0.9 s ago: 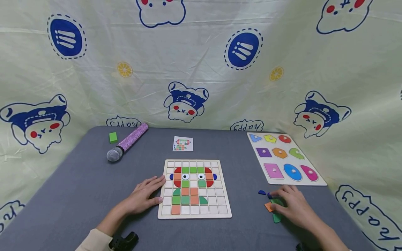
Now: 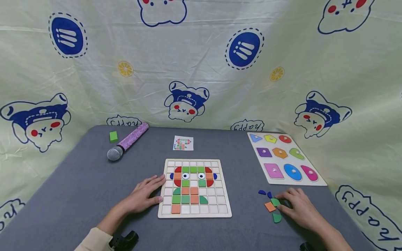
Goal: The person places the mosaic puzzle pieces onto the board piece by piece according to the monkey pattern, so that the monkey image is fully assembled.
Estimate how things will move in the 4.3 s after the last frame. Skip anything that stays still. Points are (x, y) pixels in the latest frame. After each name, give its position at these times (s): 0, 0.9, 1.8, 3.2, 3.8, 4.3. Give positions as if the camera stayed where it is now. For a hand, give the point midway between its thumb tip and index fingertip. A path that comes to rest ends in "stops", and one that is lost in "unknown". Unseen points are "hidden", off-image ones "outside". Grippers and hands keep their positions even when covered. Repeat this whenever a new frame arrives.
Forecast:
green square tile: (275, 202) (242, 197) (193, 206) (185, 209) stops
right hand: (281, 202) (249, 197) (202, 205) (194, 208) (216, 201) (242, 201)

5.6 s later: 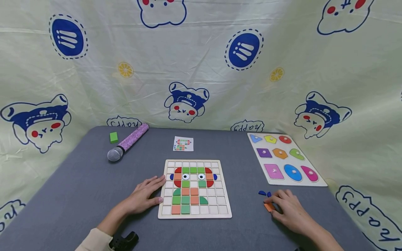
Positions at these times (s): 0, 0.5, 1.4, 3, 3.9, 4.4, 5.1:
orange square tile: (269, 207) (260, 205) (203, 208) (195, 209) stops
right hand: (273, 205) (263, 205) (209, 207) (216, 207) (270, 215) (279, 219) (283, 218)

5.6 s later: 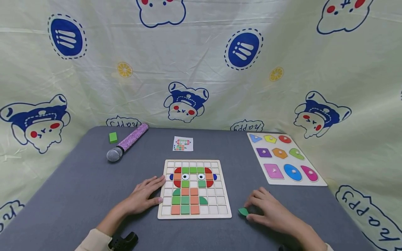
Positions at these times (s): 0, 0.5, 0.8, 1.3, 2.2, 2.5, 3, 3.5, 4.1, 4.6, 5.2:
green quarter-circle tile: (244, 212) (202, 207) (183, 209) (168, 209) stops
right hand: (251, 212) (211, 208) (192, 209) (178, 209) (176, 208) (189, 203) (226, 195) (257, 190) (268, 186) (267, 189) (262, 194)

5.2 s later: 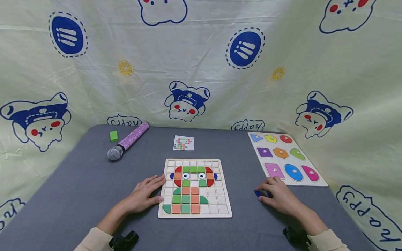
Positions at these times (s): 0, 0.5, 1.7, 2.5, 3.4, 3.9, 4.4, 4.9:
blue semicircle tile: (258, 193) (249, 193) (175, 196) (167, 198) stops
right hand: (263, 193) (254, 193) (181, 196) (175, 197) (176, 202) (196, 196) (235, 193) (267, 194)

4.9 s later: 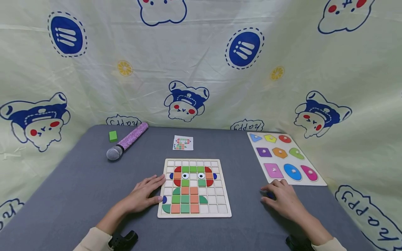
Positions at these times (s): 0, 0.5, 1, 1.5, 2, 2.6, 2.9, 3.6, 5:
blue semicircle tile: (269, 195) (269, 195) (267, 191) (266, 189) (240, 186) (200, 187) (185, 188) (169, 188) hidden
right hand: (266, 194) (277, 201) (274, 193) (270, 189) (246, 186) (207, 189) (192, 189) (176, 189) unknown

